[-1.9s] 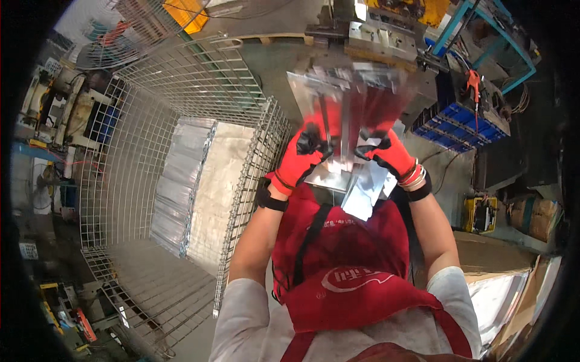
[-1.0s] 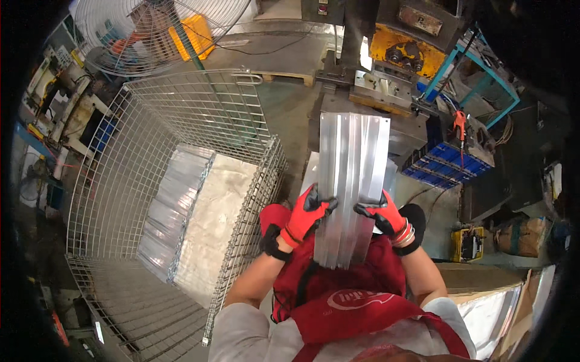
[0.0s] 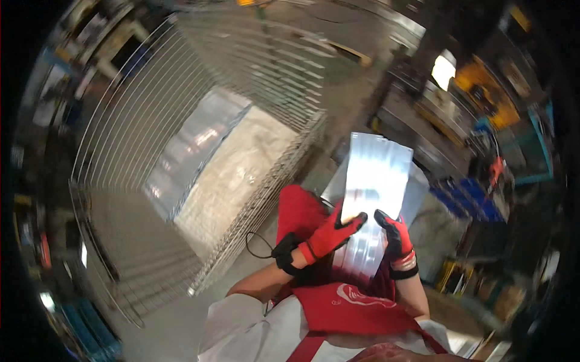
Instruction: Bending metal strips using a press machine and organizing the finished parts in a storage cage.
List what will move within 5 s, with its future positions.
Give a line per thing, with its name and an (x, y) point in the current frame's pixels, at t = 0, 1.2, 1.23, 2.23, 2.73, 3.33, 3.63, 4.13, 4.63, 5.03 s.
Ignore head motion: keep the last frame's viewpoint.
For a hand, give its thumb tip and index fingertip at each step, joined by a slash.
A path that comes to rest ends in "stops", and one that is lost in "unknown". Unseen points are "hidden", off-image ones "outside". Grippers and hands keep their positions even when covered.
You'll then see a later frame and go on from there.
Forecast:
bundle of metal strips: (372, 206) (313, 329) (312, 333) (159, 284) (128, 178) (171, 175) (172, 180) (176, 183) (173, 184) (162, 184)
left hand: (358, 224)/(350, 199) (303, 339)/(297, 312) (301, 345)/(295, 317) (114, 306)/(99, 283) (85, 222)/(81, 228) (94, 225)/(79, 220) (91, 231)/(77, 222) unknown
right hand: (387, 223)/(376, 214) (337, 337)/(334, 317) (335, 340)/(331, 320) (171, 281)/(166, 266) (128, 166)/(137, 165) (169, 173)/(171, 171) (171, 177)/(172, 176) (175, 179)/(176, 176) (171, 180)/(176, 169) (169, 186)/(169, 180)

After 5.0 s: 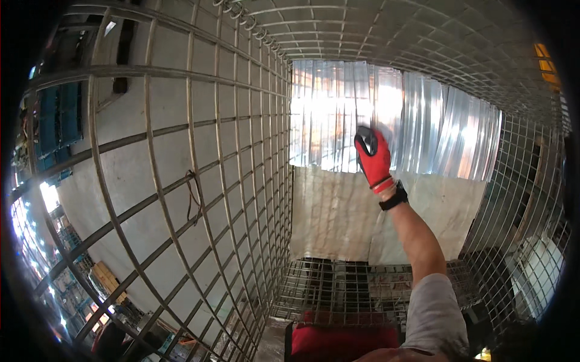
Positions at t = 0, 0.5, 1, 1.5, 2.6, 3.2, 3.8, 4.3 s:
bundle of metal strips: (346, 116) (345, 115) (361, 113) stops
right hand: (356, 143)/(364, 130) (341, 183)/(348, 177) (336, 172)/(343, 151) (340, 145)/(360, 119) (343, 141)/(356, 115) (327, 182)/(332, 173) (307, 196)/(313, 187) (294, 290)/(302, 267)

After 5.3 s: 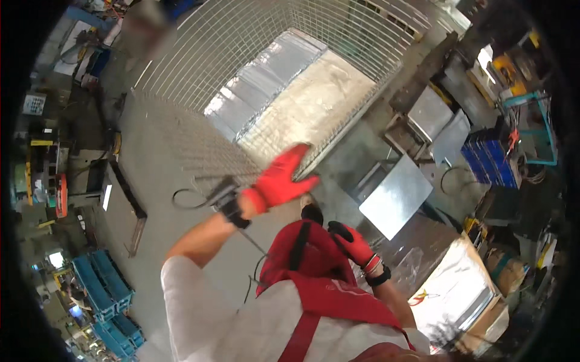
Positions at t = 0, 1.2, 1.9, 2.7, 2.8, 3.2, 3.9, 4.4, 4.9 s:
flat metal strip: hidden (449, 138) (449, 138) (449, 138) (449, 138) (451, 139) (467, 131) (480, 120) (477, 103)
left hand: (310, 180)/(303, 149) (361, 222)/(353, 213) (386, 184)/(378, 178) (405, 152)/(398, 146) (408, 150)/(401, 145) (414, 154)/(408, 148) (429, 150)/(429, 136) (458, 144)/(457, 141) (466, 122)/(463, 125)
right hand: (336, 237)/(335, 225) (375, 255)/(375, 261) (409, 206)/(413, 213) (426, 181)/(426, 184) (433, 179)/(433, 180) (446, 143)/(457, 148) (453, 142)/(464, 139) (474, 131)/(478, 124) (473, 114)/(472, 109)

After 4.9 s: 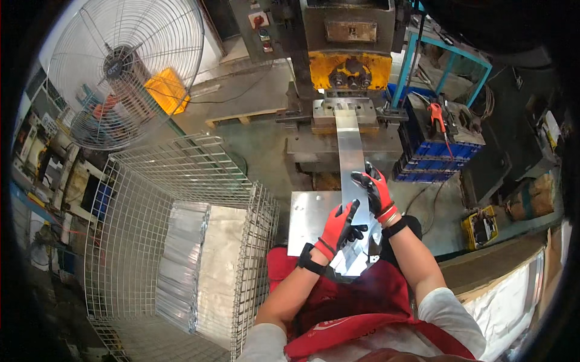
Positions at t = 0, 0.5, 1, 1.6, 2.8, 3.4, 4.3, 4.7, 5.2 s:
flat metal strip: (352, 161) (350, 164) (350, 160) (350, 161) (332, 247) (349, 167) (350, 161) stops
left hand: (354, 205)/(357, 206) (352, 198)/(356, 202) (352, 196)/(357, 200) (351, 195)/(357, 196) (306, 256)/(298, 236) (347, 212)/(358, 216) (350, 194)/(359, 200) stops
right hand: (361, 176)/(356, 168) (358, 188)/(351, 178) (356, 181)/(349, 175) (358, 183)/(350, 176) (374, 242)/(367, 228) (358, 166)/(358, 170) (357, 173)/(348, 168) stops

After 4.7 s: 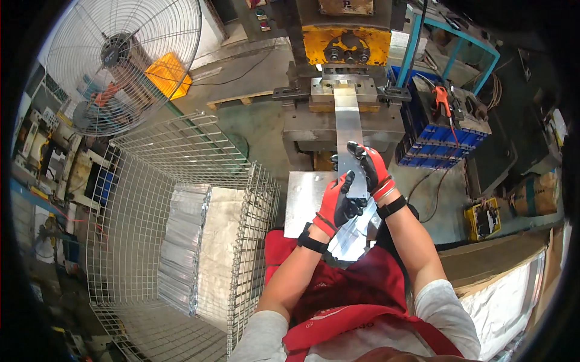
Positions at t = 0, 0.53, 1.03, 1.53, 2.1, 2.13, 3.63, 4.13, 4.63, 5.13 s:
flat metal strip: (349, 139) (349, 138) (348, 139) (349, 157) (300, 208) (299, 208) (295, 205) stops
flat metal strip: hidden hidden hidden hidden hidden hidden (376, 183) (368, 170) (348, 147) (348, 140)
left hand: (348, 173)/(358, 180) (349, 172)/(358, 178) (349, 174)/(358, 178) (352, 200)/(356, 200) (297, 234)/(293, 238) (297, 233)/(293, 237) (361, 248)/(355, 240) (343, 220)/(337, 211) (346, 188)/(351, 193) (349, 172)/(356, 178)
right hand: (358, 151)/(348, 148) (358, 153)/(348, 146) (357, 151)/(348, 146) (360, 168)/(343, 168) (381, 204)/(374, 197) (383, 203)/(376, 196) (364, 198)/(372, 179) (373, 179)/(367, 175) (358, 154)/(349, 153) (356, 154)/(349, 149)

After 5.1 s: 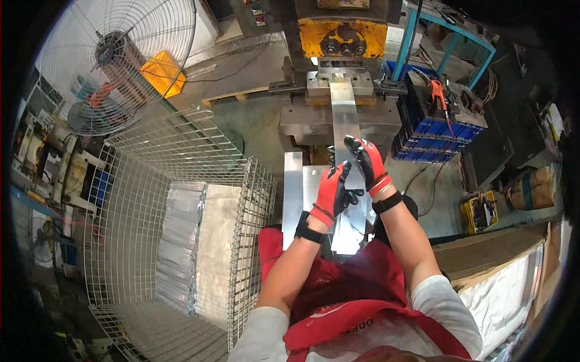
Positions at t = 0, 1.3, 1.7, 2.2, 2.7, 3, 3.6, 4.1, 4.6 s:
flat metal strip: (345, 133) (347, 133) (347, 193) (345, 167) (343, 144) (345, 138) (346, 134) (346, 135) (348, 155)
left hand: (347, 165)/(354, 171) (345, 167)/(352, 169) (310, 238)/(307, 227) (305, 221)/(303, 206) (338, 186)/(351, 189) (345, 178)/(355, 184) (347, 169)/(352, 170) (346, 169)/(352, 172) (340, 203)/(350, 203)
right hand: (353, 147)/(346, 142) (355, 146)/(346, 143) (358, 200)/(351, 171) (356, 175)/(355, 170) (354, 137)/(353, 143) (353, 134)/(350, 137) (352, 143)/(346, 145) (353, 146)/(346, 143) (363, 157)/(353, 157)

